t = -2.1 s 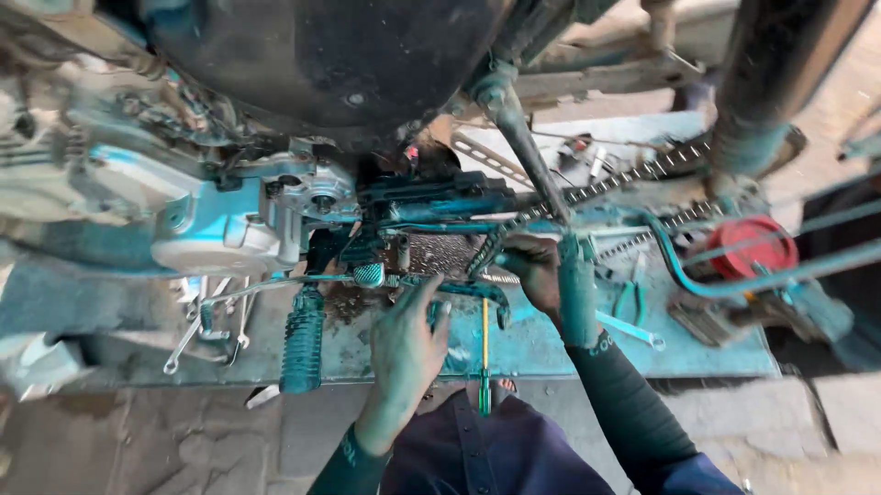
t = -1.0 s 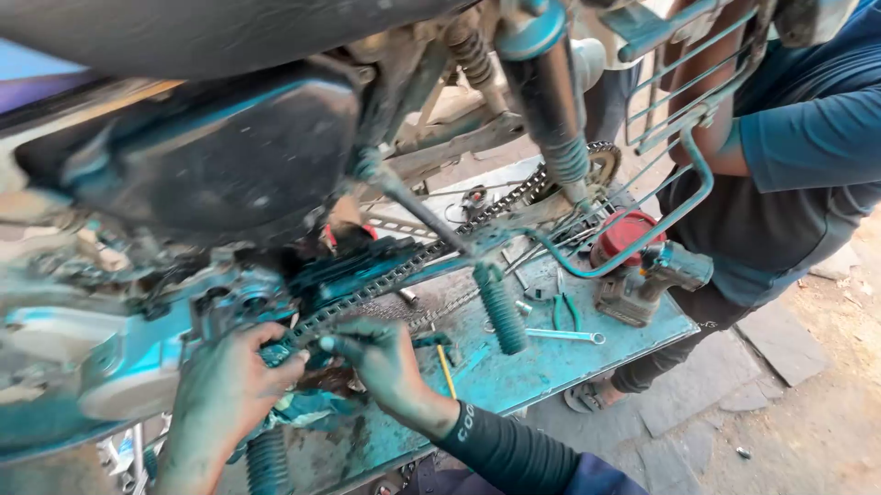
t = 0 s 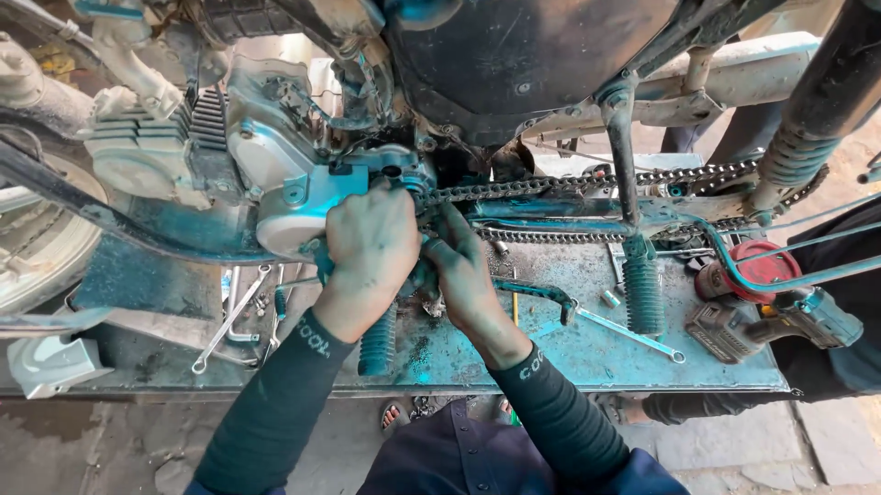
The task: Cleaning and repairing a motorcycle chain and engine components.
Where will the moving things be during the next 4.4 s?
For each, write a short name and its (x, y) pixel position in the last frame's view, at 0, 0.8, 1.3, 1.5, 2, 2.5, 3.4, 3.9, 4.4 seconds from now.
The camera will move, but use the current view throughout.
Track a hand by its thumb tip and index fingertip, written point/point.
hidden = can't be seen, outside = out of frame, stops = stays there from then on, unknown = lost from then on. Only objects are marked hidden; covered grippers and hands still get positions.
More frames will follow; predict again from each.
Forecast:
metal drive chain: (592, 183) (576, 186) (565, 194) (557, 198) (550, 201) (561, 210) (559, 220) (561, 214) (568, 193)
crumpled teal rag: (322, 258) (268, 234) (288, 233) (289, 234) (293, 234) (292, 242) (318, 234) (317, 224) (311, 216)
left hand: (407, 223)/(398, 217) (396, 222)/(358, 163) (375, 209)/(369, 181) (376, 213)/(369, 183) (380, 206)/(372, 189) (379, 216)/(373, 192) (397, 213)/(386, 192) (399, 210)/(387, 192) (396, 205)/(388, 171)
right hand: (428, 244)/(437, 199) (405, 258)/(439, 196) (420, 265)/(434, 210) (420, 267)/(435, 213) (401, 278)/(424, 213) (413, 290)/(433, 220) (403, 271)/(428, 215) (398, 265)/(431, 218) (403, 257)/(440, 207)

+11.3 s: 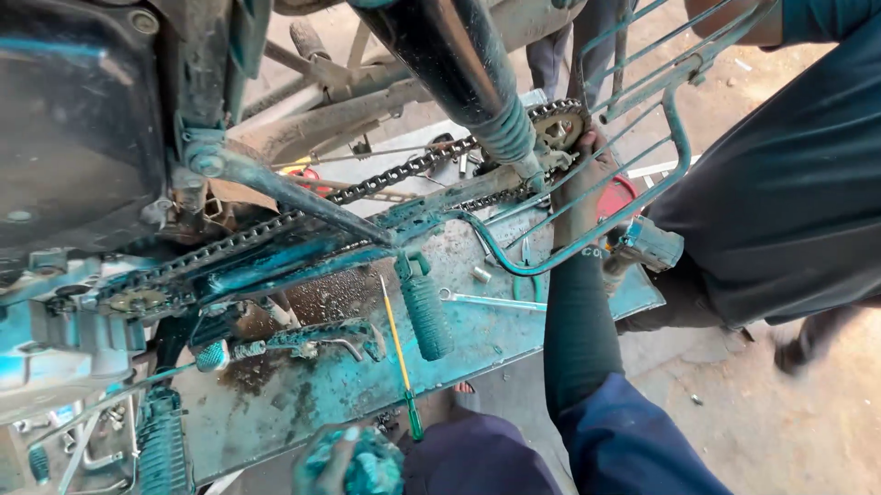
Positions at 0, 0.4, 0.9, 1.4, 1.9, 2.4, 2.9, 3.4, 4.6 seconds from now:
crumpled teal rag: (352, 463) (473, 267) (483, 231) (482, 233) (469, 235) (410, 270) (446, 406) outside outside
left hand: (362, 431)/(370, 429) (463, 251)/(454, 245) (465, 215)/(461, 233) (464, 209)/(466, 218) (455, 211)/(449, 220) (417, 250)/(419, 243) (421, 370)/(432, 366) outside outside
right hand: (592, 132)/(578, 122) (588, 128)/(573, 125) (588, 134)/(579, 125) (597, 129)/(572, 120) (578, 134)/(559, 134) (564, 181)/(552, 187) (537, 323)/(503, 316) outside (44, 457)/(38, 452)

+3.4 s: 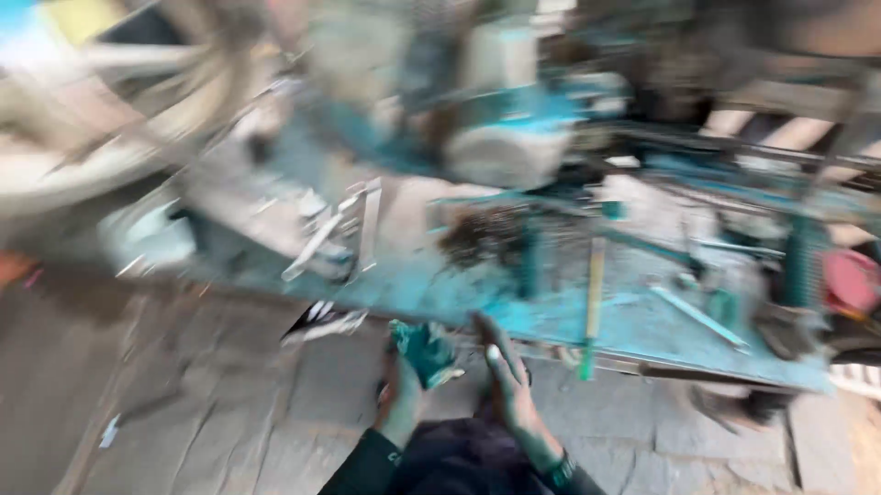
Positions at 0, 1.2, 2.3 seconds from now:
crumpled teal rag: (424, 352) (252, 412) (317, 285)
small sprocket retaining plate: hidden (355, 199) (600, 131)
left hand: (409, 327)/(441, 332) (213, 385)/(234, 383) (318, 250)/(320, 253)
right hand: (489, 347)/(473, 320) (353, 203)/(353, 197) (611, 136)/(618, 121)

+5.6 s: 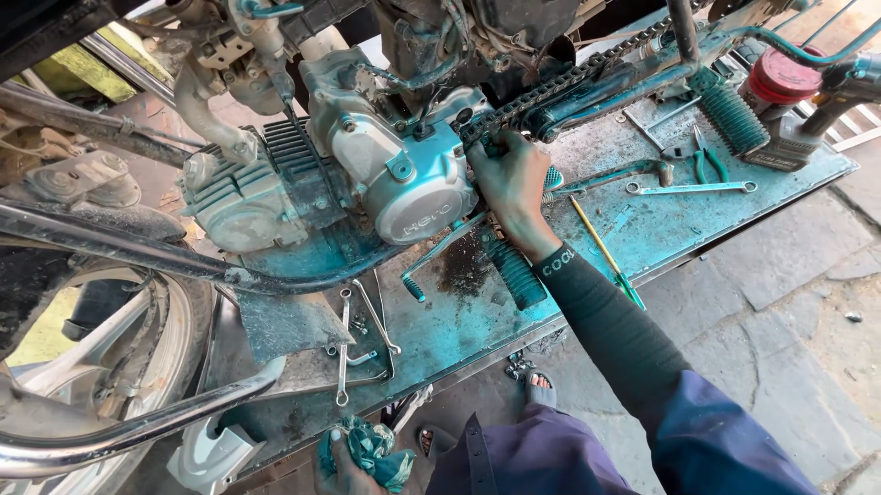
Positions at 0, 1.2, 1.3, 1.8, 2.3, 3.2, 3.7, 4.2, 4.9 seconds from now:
crumpled teal rag: (369, 455) outside outside outside outside (412, 479) (490, 433) (459, 392) (456, 420)
small sprocket retaining plate: (493, 144) hidden hidden hidden hidden hidden hidden hidden (516, 168)
small steel bolt: (359, 326) hidden hidden (365, 333) (365, 321) hidden hidden hidden (521, 160)
left hand: (334, 460)/(346, 453) outside outside outside outside (414, 453)/(417, 441) (486, 404)/(495, 393) (428, 416)/(433, 404) (426, 395)/(428, 386)
right hand: (480, 144)/(490, 140) (378, 333)/(375, 326) (379, 333)/(368, 322) (373, 324)/(365, 323) (373, 316)/(365, 310) (416, 467)/(400, 435) (532, 409)/(533, 384) (566, 185)/(563, 172) (527, 165)/(525, 154)

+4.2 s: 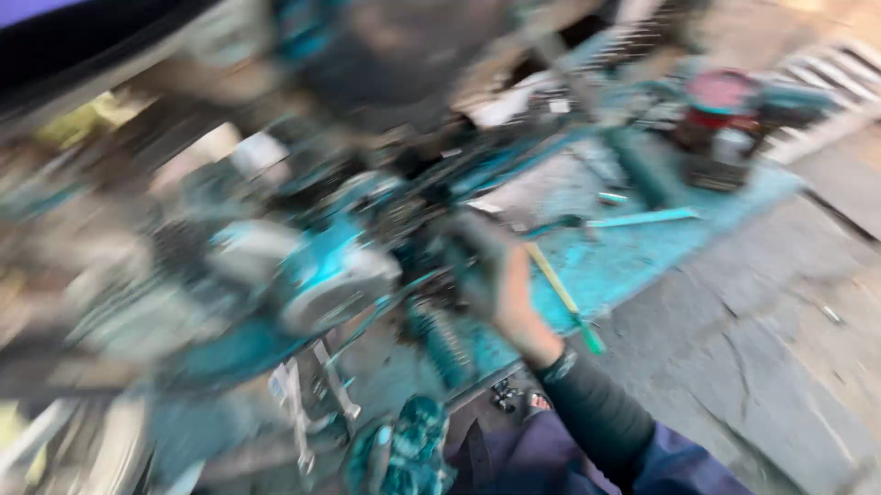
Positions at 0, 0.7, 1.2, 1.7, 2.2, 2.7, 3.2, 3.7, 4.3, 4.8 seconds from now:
crumpled teal rag: (410, 447) (398, 483) (401, 494) outside outside outside outside outside (417, 479) (428, 453)
small steel bolt: hidden (391, 235) (394, 232) (397, 231) (403, 230) (407, 223) (411, 217) (415, 211) (420, 202) (425, 205)
left hand: (379, 478)/(385, 463) (365, 461)/(369, 450) (368, 467)/(373, 457) (363, 479)/(366, 467) (367, 476)/(372, 464) (364, 486)/(371, 473) (357, 486)/(365, 474) (365, 473)/(372, 460) (386, 453)/(395, 439) (410, 432)/(416, 418)
right hand: (446, 246)/(439, 236) (409, 231)/(404, 222) (409, 230)/(410, 220) (412, 228)/(412, 216) (418, 226)/(416, 215) (429, 224)/(429, 219) (428, 216)/(435, 212) (421, 211)/(432, 208) (419, 200)/(433, 206) (428, 214)/(434, 207)

